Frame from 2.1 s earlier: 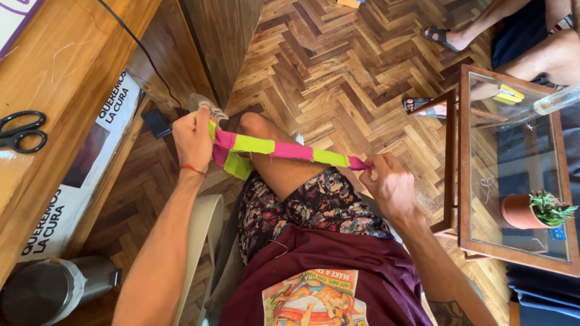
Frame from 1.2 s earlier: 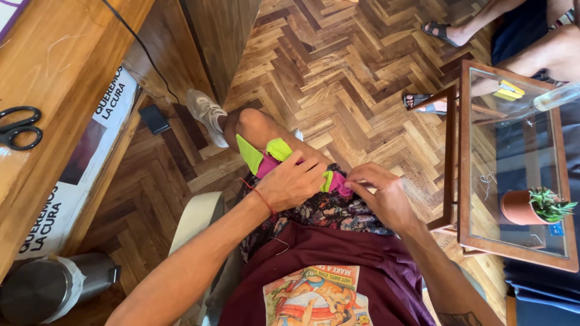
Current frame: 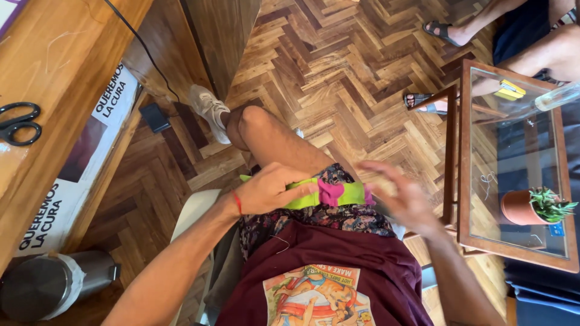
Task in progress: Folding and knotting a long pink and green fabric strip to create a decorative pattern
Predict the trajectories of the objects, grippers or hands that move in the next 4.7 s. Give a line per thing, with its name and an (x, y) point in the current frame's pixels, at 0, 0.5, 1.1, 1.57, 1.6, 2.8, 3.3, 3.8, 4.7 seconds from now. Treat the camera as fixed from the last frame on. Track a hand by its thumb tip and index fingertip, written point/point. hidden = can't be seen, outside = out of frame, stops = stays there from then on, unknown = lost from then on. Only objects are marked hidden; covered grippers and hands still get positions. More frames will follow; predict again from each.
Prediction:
pink and green fabric strip: (313, 194) (309, 177) (313, 181) (316, 181) (314, 180) (317, 181) (319, 183) (317, 190) (319, 206)
left hand: (316, 186)/(300, 201) (311, 182)/(302, 183) (312, 181)/(312, 180) (311, 186)/(310, 185) (311, 186)/(310, 186) (315, 185)/(312, 185) (324, 188)/(319, 189) (316, 190)/(314, 191) (305, 203)/(297, 201)
right hand: (367, 190)/(362, 164) (317, 186)/(316, 171) (326, 183)/(324, 172) (325, 184)/(325, 170) (325, 184)/(325, 171) (328, 183)/(328, 174) (329, 188)/(329, 179) (339, 201)/(331, 189) (342, 217)/(337, 201)

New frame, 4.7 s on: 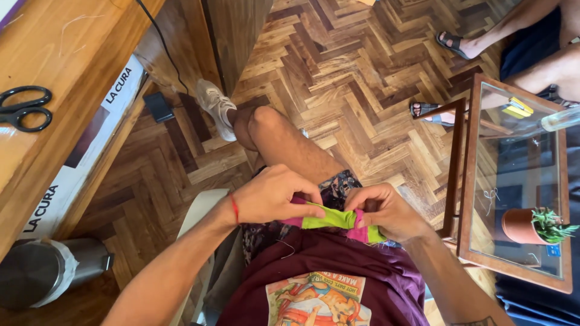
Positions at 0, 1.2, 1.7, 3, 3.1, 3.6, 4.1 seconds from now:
pink and green fabric strip: (333, 218) (328, 201) (320, 193) (326, 169) (317, 168) (304, 156) (340, 176)
left hand: (323, 215)/(313, 212) (302, 193)/(289, 202) (290, 177)/(283, 185) (269, 159)/(262, 165) (260, 151)/(253, 154) (246, 133)/(237, 139) (272, 161)/(262, 170)
right hand: (354, 230)/(350, 213) (406, 200)/(408, 200) (399, 215)/(396, 216) (430, 180)/(423, 184) (403, 191)/(409, 183) (399, 198)/(396, 198) (470, 200)/(462, 200)

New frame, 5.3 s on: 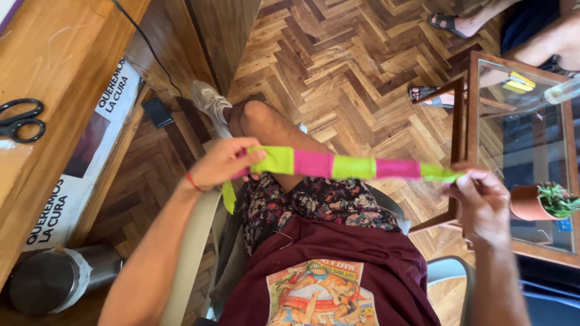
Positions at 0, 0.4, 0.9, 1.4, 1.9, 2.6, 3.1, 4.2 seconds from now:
pink and green fabric strip: (337, 166) (335, 206) (316, 204) (319, 211) (322, 212) (320, 194) (309, 175) (313, 165)
left hand: (263, 157)/(267, 162) (317, 207)/(305, 207) (301, 201)/(294, 200) (315, 222)/(295, 180) (308, 203)/(303, 201) (307, 186)/(292, 200) (289, 163)/(282, 181) (262, 147)/(248, 160)
right hand: (462, 179)/(458, 172) (410, 201)/(401, 176) (331, 210)/(327, 196) (326, 209)/(312, 203) (327, 207)/(316, 196) (331, 188)/(339, 173) (356, 191)/(355, 188) (365, 185)/(365, 183)

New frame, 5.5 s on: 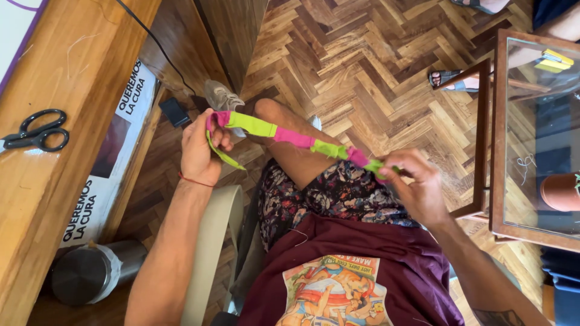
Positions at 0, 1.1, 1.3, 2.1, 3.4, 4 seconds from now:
pink and green fabric strip: (292, 137) (346, 184) (336, 172) (335, 214) (347, 194) (342, 201)
left hand: (210, 108)/(213, 134) (347, 197)/(335, 197) (339, 187)/(321, 194) (332, 196)/(318, 217) (341, 217)/(329, 217) (338, 221)/(336, 221)
right hand: (381, 171)/(384, 169) (345, 157)/(344, 167) (374, 134)/(365, 125) (345, 170)/(347, 169) (352, 177)/(357, 180) (346, 197)/(339, 187)

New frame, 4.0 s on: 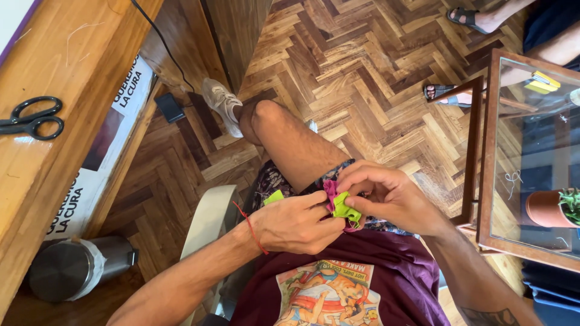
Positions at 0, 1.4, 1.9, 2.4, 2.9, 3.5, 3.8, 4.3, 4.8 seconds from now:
pink and green fabric strip: (342, 206) (424, 155) (455, 182) (441, 192) (341, 211) (317, 217) (325, 217) (322, 209) (323, 199)
left hand: (337, 226)/(334, 225) (289, 163)/(288, 177) (323, 196)/(306, 213) (316, 181)/(305, 197) (321, 203)/(309, 207) (314, 212)/(309, 208) (327, 222)/(316, 199) (310, 205)/(308, 200) (309, 197)/(304, 195)
right hand: (346, 202)/(339, 192) outside unknown

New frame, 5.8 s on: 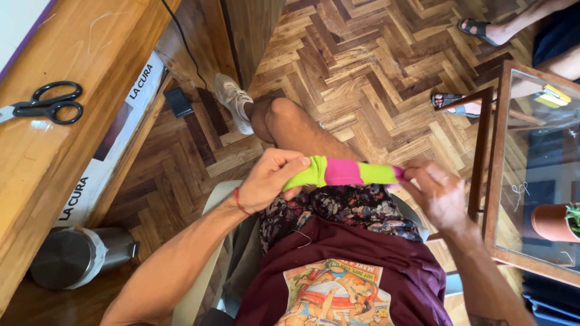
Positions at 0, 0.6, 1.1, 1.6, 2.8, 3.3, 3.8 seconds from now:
pink and green fabric strip: (342, 172) (323, 148) (296, 142) (313, 147) (333, 174) (340, 169) (330, 165)
left hand: (310, 162)/(306, 184) (270, 120)/(283, 130) (207, 99)/(218, 118) (221, 100)/(233, 103) (323, 157)/(328, 179) (324, 159)/(310, 169) (311, 152)/(305, 171)
right hand: (397, 180)/(405, 180) (379, 171)/(367, 155) (377, 184)/(381, 182) (424, 173)/(414, 175) (352, 161)/(358, 167) (380, 181)/(372, 192) (354, 166)/(358, 160)

